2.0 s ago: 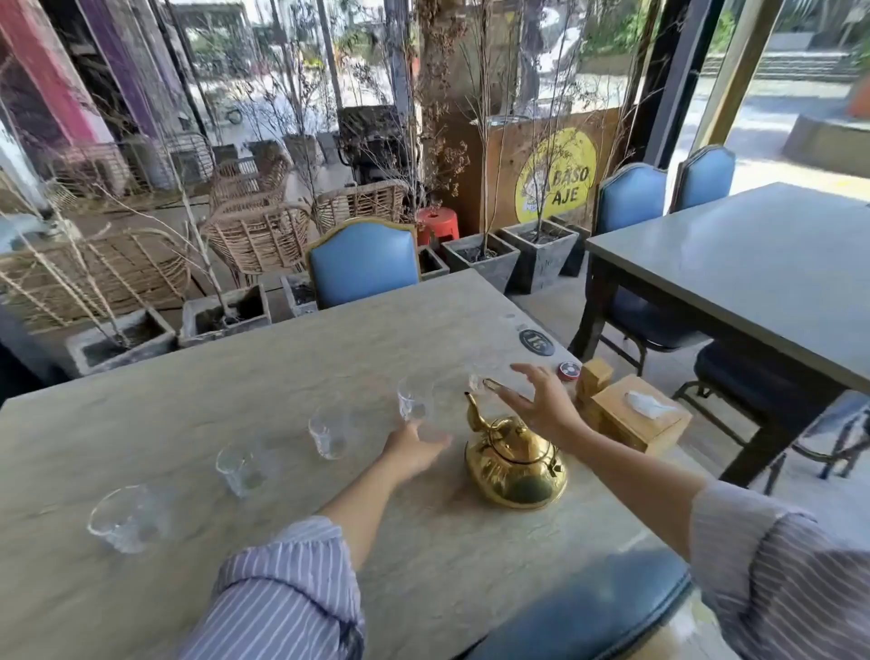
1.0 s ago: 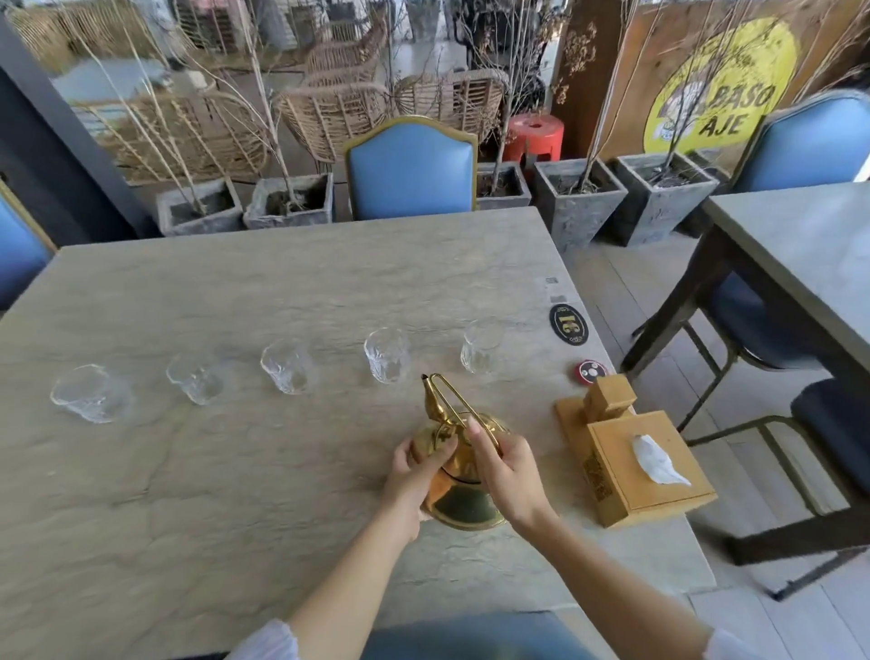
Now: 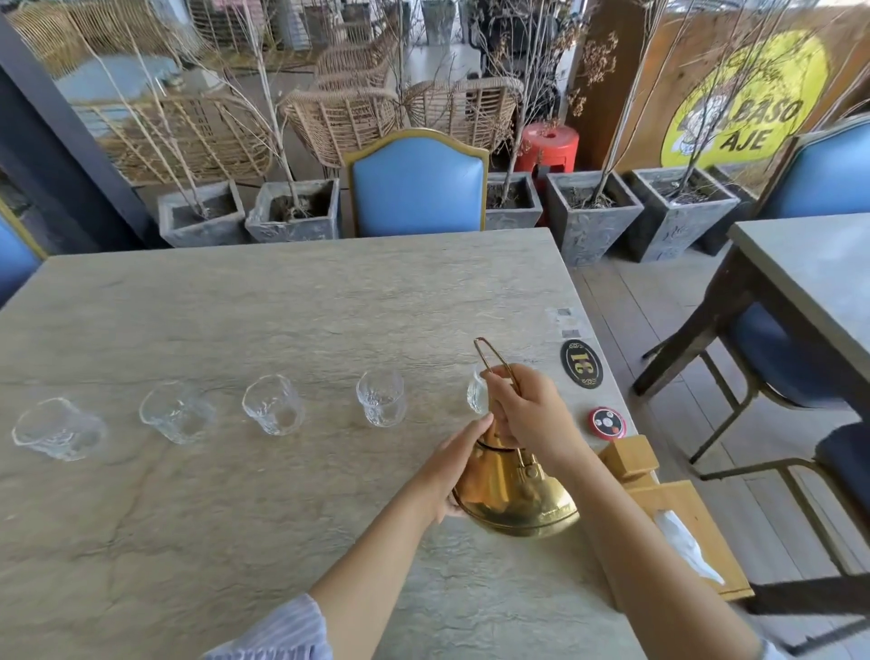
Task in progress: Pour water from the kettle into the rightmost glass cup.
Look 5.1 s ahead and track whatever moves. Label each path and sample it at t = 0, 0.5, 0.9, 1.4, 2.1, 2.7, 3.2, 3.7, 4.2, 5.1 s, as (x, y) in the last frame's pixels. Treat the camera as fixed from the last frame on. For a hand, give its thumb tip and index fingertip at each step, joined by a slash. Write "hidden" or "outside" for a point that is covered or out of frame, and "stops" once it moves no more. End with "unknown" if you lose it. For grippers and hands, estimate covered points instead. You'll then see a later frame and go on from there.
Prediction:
golden kettle: (513, 483) (517, 478) (530, 471) (548, 466) (557, 471) (530, 480) (462, 480) (435, 477) (441, 464) (446, 458)
left hand: (493, 415)/(497, 441) (501, 402)/(501, 444) (503, 395)/(512, 450) (513, 388)/(532, 447) (519, 392)/(539, 446) (520, 408)/(505, 433) (443, 417)/(428, 420) (394, 417)/(410, 444) (395, 400)/(421, 441) (395, 397)/(432, 436)
right hand: (486, 373)/(488, 392) (500, 357)/(504, 372) (497, 343)/(508, 355) (506, 335)/(509, 349) (513, 331)/(511, 349) (523, 360)/(522, 377) (439, 364)/(434, 383) (375, 365)/(389, 388) (363, 355)/(382, 367) (351, 347)/(376, 366)

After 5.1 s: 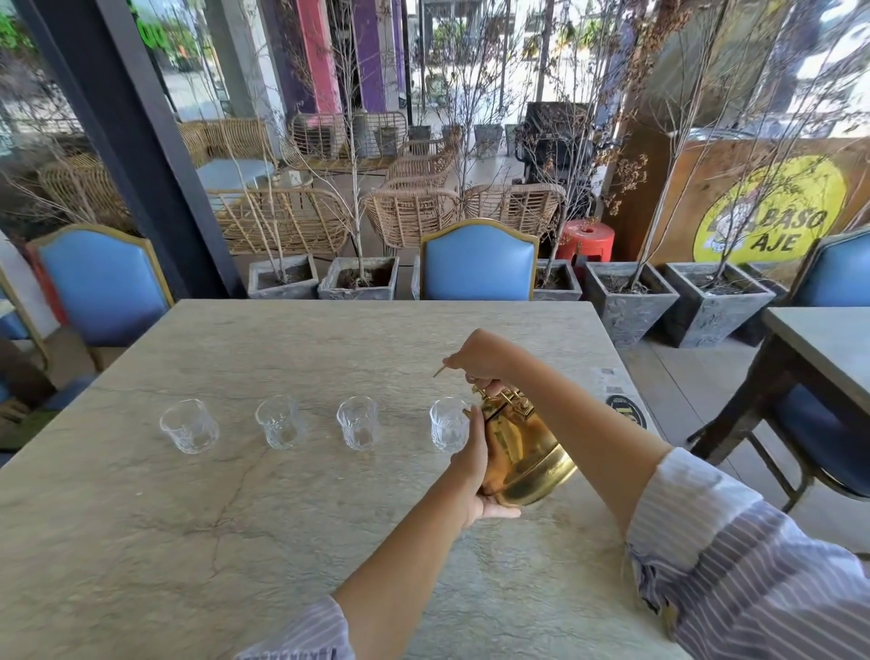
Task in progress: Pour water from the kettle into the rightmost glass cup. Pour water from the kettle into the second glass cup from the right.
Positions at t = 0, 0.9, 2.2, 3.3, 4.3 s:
golden kettle: (519, 450) (520, 457) (393, 464) (382, 454) (380, 454)
left hand: (481, 398)/(501, 444) (485, 396)/(494, 448) (367, 416)/(369, 453) (347, 401)/(373, 447) (347, 398)/(376, 446)
right hand: (447, 361)/(466, 376) (456, 364)/(474, 376) (354, 365)/(358, 387) (331, 359)/(357, 366) (337, 354)/(349, 369)

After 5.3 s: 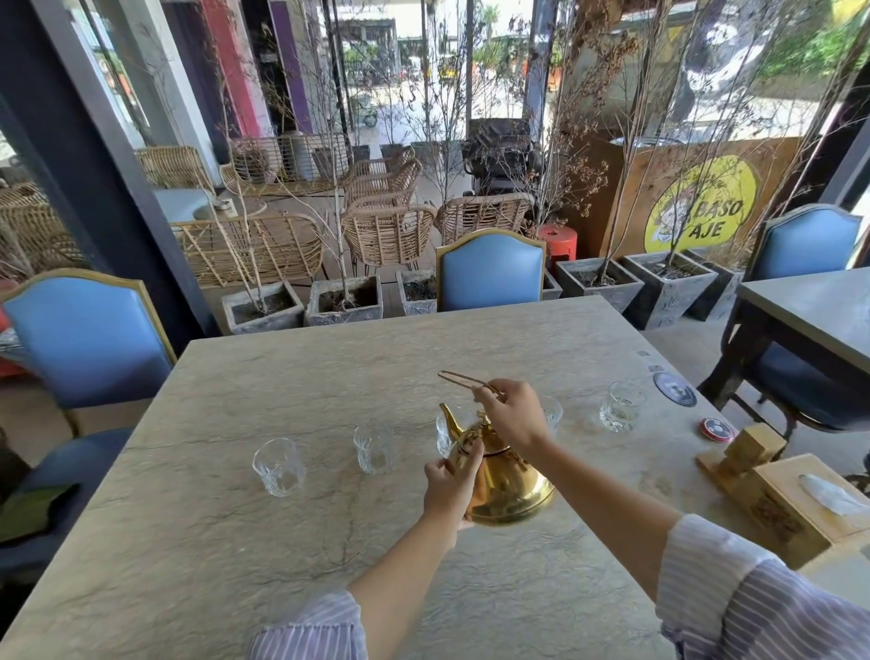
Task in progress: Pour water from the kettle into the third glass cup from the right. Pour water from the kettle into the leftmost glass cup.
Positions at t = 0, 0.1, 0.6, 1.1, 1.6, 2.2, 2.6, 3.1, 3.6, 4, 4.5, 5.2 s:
golden kettle: (500, 476) (489, 474) (439, 481) (438, 468) (437, 460) (443, 452) (443, 449) (438, 469) (393, 474) (347, 479) (336, 472) (335, 457)
left hand: (483, 438)/(454, 463) (471, 438)/(441, 458) (404, 442)/(405, 480) (398, 434)/(408, 477) (393, 421)/(414, 463) (397, 414)/(422, 454) (397, 412)/(423, 451) (401, 426)/(412, 466) (357, 439)/(353, 472) (304, 447)/(318, 488) (283, 444)/(320, 479) (283, 434)/(327, 461)
right hand: (476, 385)/(479, 406) (465, 386)/(467, 406) (388, 396)/(400, 413) (371, 393)/(387, 408) (365, 388)/(382, 394) (366, 382)/(381, 385) (365, 377)/(382, 379) (376, 386)/(393, 405) (342, 392)/(354, 406) (274, 404)/(287, 421) (250, 415)/(269, 424) (243, 403)/(259, 410)

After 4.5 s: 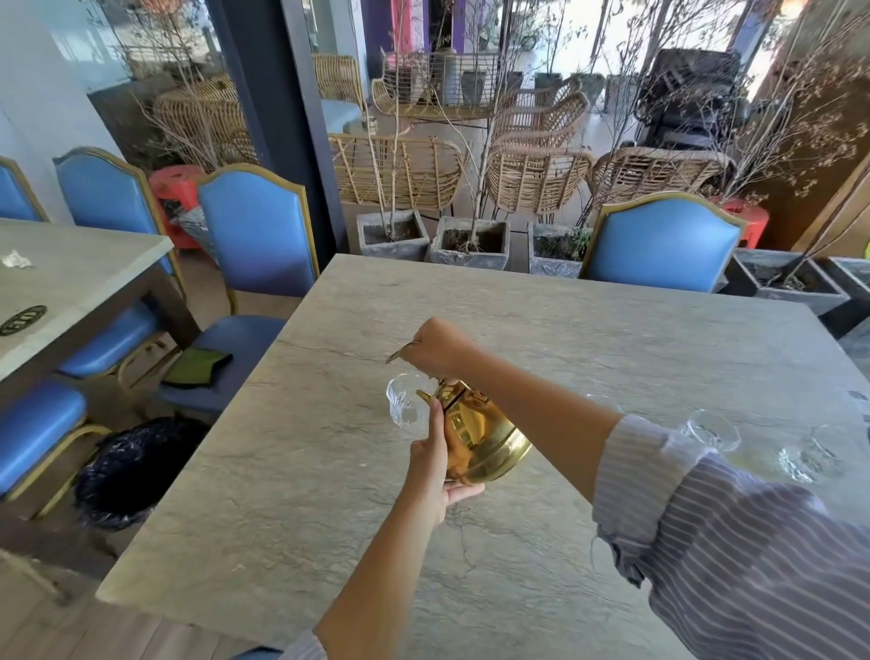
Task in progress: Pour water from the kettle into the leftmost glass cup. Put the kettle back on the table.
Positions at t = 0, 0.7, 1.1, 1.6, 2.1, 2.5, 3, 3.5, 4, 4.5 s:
golden kettle: (478, 434) (482, 419) (485, 415) (489, 414) (488, 424) (487, 445) (531, 485) (715, 596) outside outside
left hand: (438, 392)/(452, 430) (439, 382)/(465, 416) (442, 378)/(474, 412) (444, 378)/(476, 413) (447, 382)/(467, 419) (457, 400)/(461, 435) (513, 447)/(461, 459) (713, 561)/(631, 566) outside/(791, 622) outside/(789, 587)
right hand: (407, 352)/(424, 366) (404, 338)/(421, 351) (401, 331)/(422, 340) (402, 330)/(424, 337) (411, 337)/(434, 350) (433, 349)/(438, 367) (514, 384)/(519, 412) (717, 494)/(753, 535) outside outside

